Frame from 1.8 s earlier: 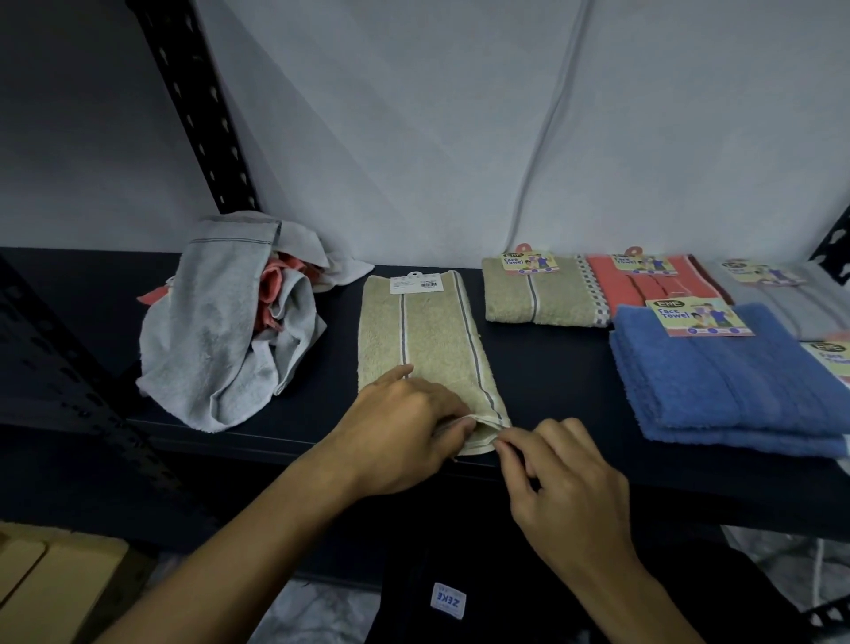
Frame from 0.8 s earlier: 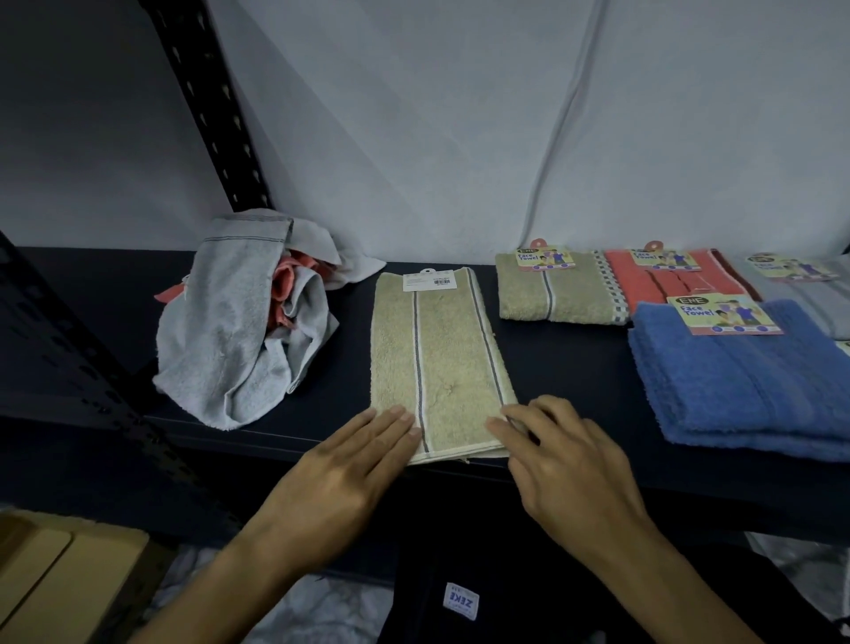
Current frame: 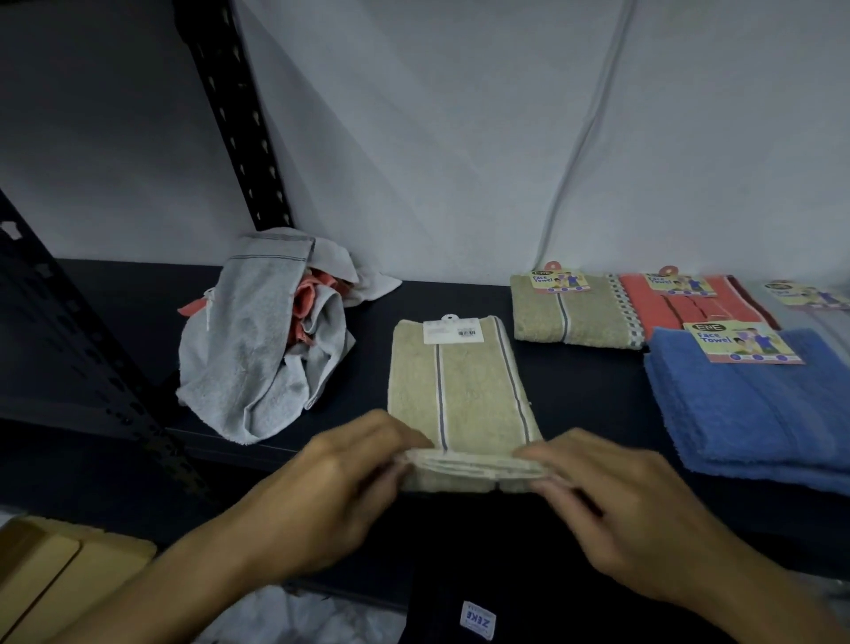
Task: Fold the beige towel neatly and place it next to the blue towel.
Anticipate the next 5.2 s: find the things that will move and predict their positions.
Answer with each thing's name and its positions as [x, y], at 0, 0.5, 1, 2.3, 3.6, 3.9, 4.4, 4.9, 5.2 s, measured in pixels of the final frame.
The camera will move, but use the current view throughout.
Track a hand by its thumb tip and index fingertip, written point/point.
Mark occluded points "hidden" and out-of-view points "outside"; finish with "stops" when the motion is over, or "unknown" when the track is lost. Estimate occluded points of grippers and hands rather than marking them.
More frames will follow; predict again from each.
beige striped face towel: [461, 402] [462, 379] [456, 383] [463, 375] [463, 398] [463, 399] [460, 408] [502, 401] [499, 407]
left hand: [408, 463]/[436, 445] [414, 314]/[412, 319] [414, 326]/[408, 334] [436, 315]/[429, 310] [462, 374]/[453, 333] [456, 374]/[449, 338] [446, 393]/[420, 373] [461, 382]/[473, 343] [465, 412]/[462, 365]
right hand: [538, 479]/[511, 453] [486, 317]/[494, 311] [488, 330]/[493, 329] [497, 335]/[519, 324] [467, 369]/[466, 332] [466, 371]/[468, 334] [486, 352]/[479, 311] [459, 397]/[472, 384] [483, 440]/[468, 378]

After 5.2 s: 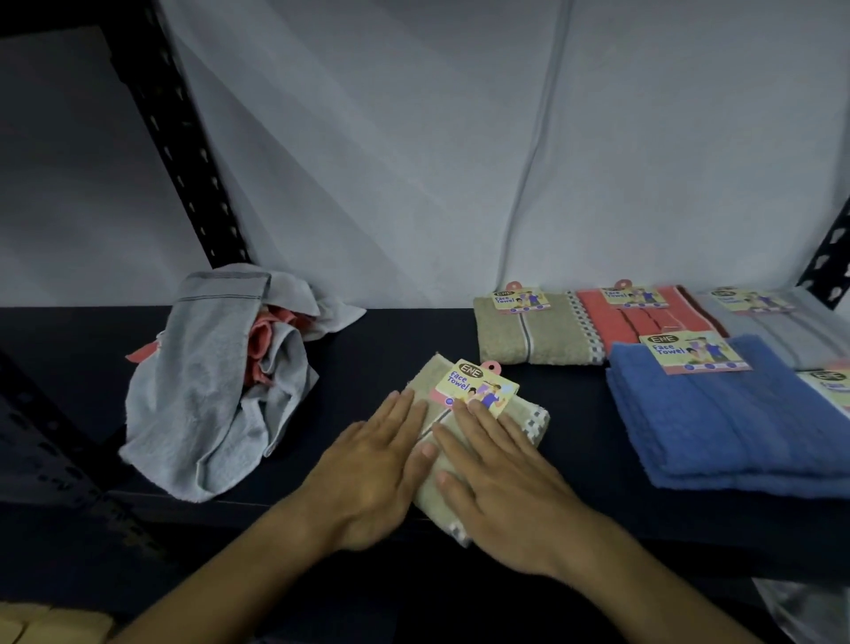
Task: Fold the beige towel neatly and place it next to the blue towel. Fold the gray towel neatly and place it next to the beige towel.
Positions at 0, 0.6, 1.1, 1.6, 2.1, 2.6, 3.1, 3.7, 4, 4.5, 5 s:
beige striped face towel: [465, 438] [475, 446] [479, 444] [542, 306] [537, 318] [535, 320] [534, 322] [532, 318] [538, 316] stops
gray striped face towel: [197, 380] [197, 380] [197, 380] [197, 380] [197, 380] [197, 380] [197, 380] [197, 380] [197, 380] [205, 384] [217, 344]
left hand: [430, 447]/[427, 395] [423, 404]/[392, 415] [443, 401]/[415, 415] [510, 276]/[481, 271] [507, 291]/[474, 281] [512, 279]/[475, 261] [530, 320]/[519, 294] [491, 323]/[484, 297] [329, 348]/[316, 348] [162, 437]/[159, 439] [163, 363]/[165, 368]
right hand: [448, 476]/[433, 410] [532, 398]/[522, 385] [524, 414]/[547, 420] [585, 276]/[606, 279] [576, 294]/[592, 293] [574, 289]/[592, 284] [538, 319]/[534, 295] [541, 306]/[541, 307] [391, 345]/[383, 327] [255, 423]/[250, 406] [260, 324]/[263, 299]

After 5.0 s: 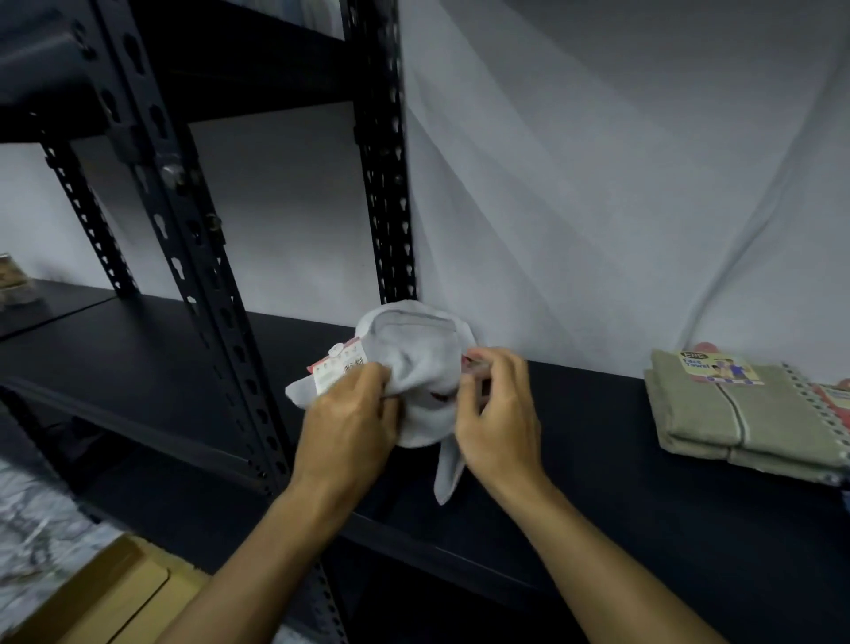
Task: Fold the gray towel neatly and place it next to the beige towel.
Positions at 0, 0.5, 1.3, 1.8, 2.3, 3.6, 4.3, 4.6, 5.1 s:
gray striped face towel: [405, 376] [406, 413] [394, 387] [453, 285] [620, 382] [570, 478] [590, 493] [595, 492] [592, 477]
left hand: [379, 390]/[381, 396] [354, 379]/[331, 352] [353, 247]/[340, 240] [407, 95]/[368, 79] [571, 202]/[593, 199] [511, 439]/[503, 414] [522, 485]/[517, 448] [523, 486]/[519, 448] [518, 481]/[512, 455]
right hand: [464, 369]/[467, 345] [443, 430]/[456, 398] [386, 266]/[395, 219] [486, 91]/[497, 67] [712, 124]/[719, 99] [563, 556]/[545, 493] [747, 473]/[735, 474] [779, 507]/[774, 492] [548, 569]/[539, 559]

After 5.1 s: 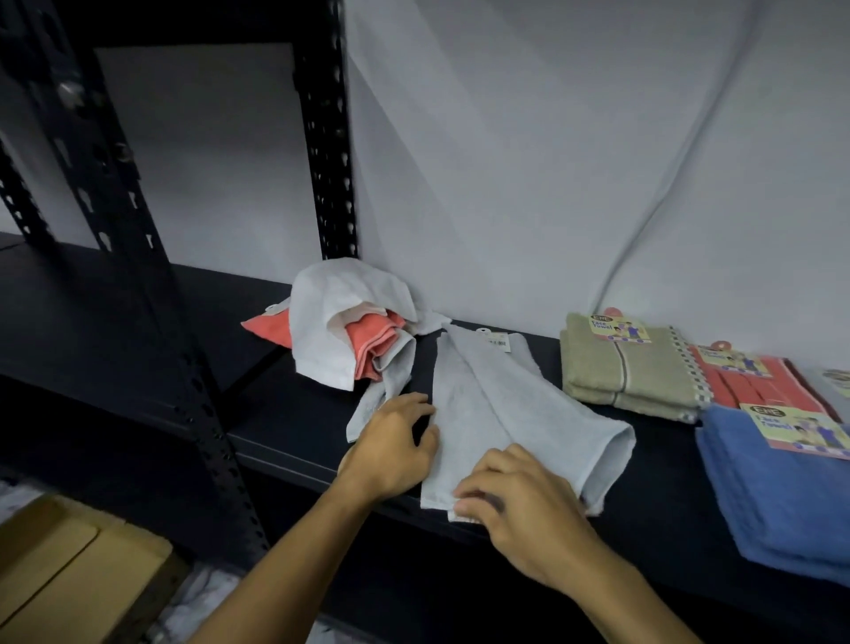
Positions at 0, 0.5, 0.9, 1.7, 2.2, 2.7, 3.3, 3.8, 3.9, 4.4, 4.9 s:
left hand: [437, 423]/[435, 402] [432, 416]/[435, 398] [452, 435]/[447, 400] [445, 449]/[444, 401] [447, 450]/[446, 400] [447, 453]/[454, 401] [471, 383]/[452, 353] [475, 357]/[457, 327] [474, 358]/[457, 328] [478, 376]/[460, 370] [484, 434]/[469, 399]
right hand: [449, 490]/[444, 484] [534, 411]/[528, 426] [519, 527]/[506, 522] [469, 499]/[462, 493] [469, 487]/[462, 496] [469, 516]/[459, 524] [477, 488]/[456, 428] [453, 468]/[454, 472] [451, 478]/[451, 485] [529, 436]/[590, 408] [586, 432]/[606, 384]

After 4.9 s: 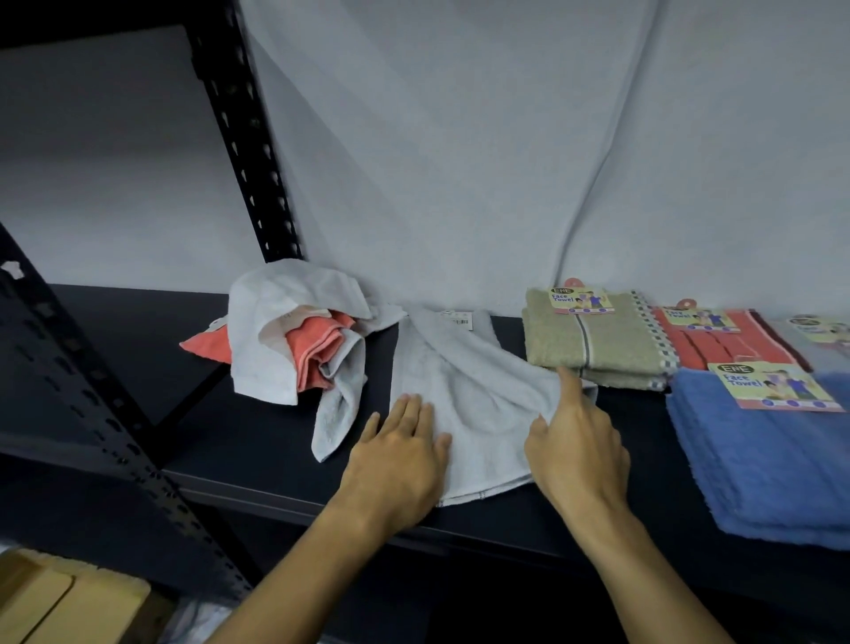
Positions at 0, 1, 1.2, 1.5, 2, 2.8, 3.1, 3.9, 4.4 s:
gray striped face towel: [471, 402] [468, 408] [466, 407] [467, 408] [471, 409] [448, 402] [448, 406] [446, 410] [452, 408]
left hand: [443, 432]/[427, 395] [437, 396]/[426, 368] [437, 395]/[426, 366] [438, 394]/[429, 370] [426, 515]/[422, 493] [393, 510]/[391, 487] [394, 511]/[389, 489] [396, 489]/[396, 474] [399, 408]/[395, 424]
right hand: [548, 417]/[564, 362] [511, 368]/[506, 341] [518, 370]/[507, 347] [496, 369]/[516, 355] [580, 390]/[585, 407] [393, 455]/[394, 449] [419, 484]/[384, 467] [493, 493]/[483, 479] [481, 503]/[471, 492]

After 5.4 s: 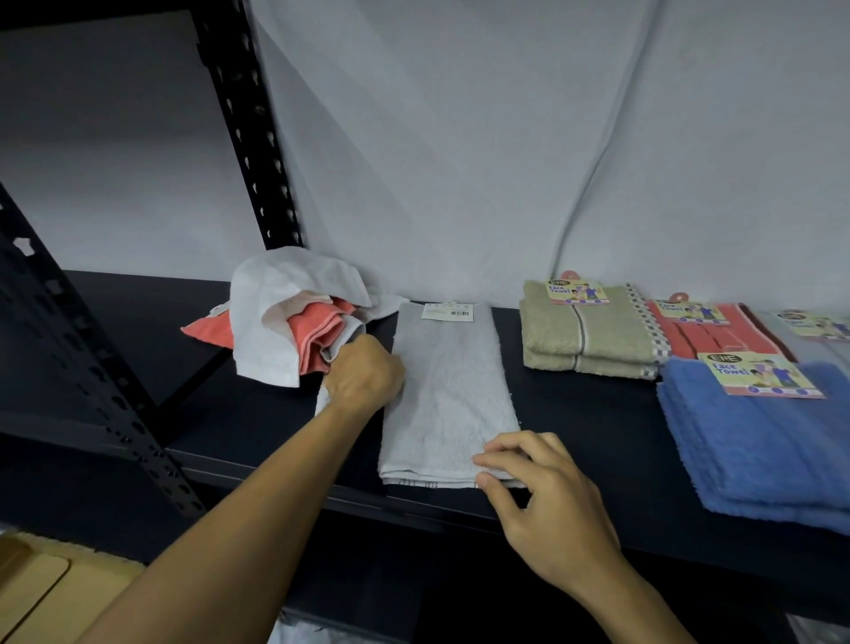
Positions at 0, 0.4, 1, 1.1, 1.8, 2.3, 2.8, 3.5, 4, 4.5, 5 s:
gray striped face towel: [448, 392] [450, 392] [447, 391] [446, 390] [473, 435] [475, 438] [470, 448] [474, 325] [458, 420] [449, 423] [451, 427]
left hand: [384, 359]/[381, 371] [424, 354]/[409, 343] [421, 417]/[414, 374] [424, 454]/[425, 400] [408, 508]/[435, 493] [426, 361]/[424, 354] [427, 398]/[419, 396] [413, 344]/[416, 318] [399, 499]/[422, 454] [441, 400]/[437, 357] [438, 403]/[451, 367]
right hand: [477, 481]/[469, 465] [493, 439]/[483, 431] [476, 433]/[481, 388] [477, 450]/[475, 396] [536, 526]/[517, 508] [508, 368]/[519, 371] [497, 394]/[507, 368] [535, 331]/[527, 317] [532, 495]/[514, 473] [455, 397]/[461, 356] [457, 401]/[461, 360]

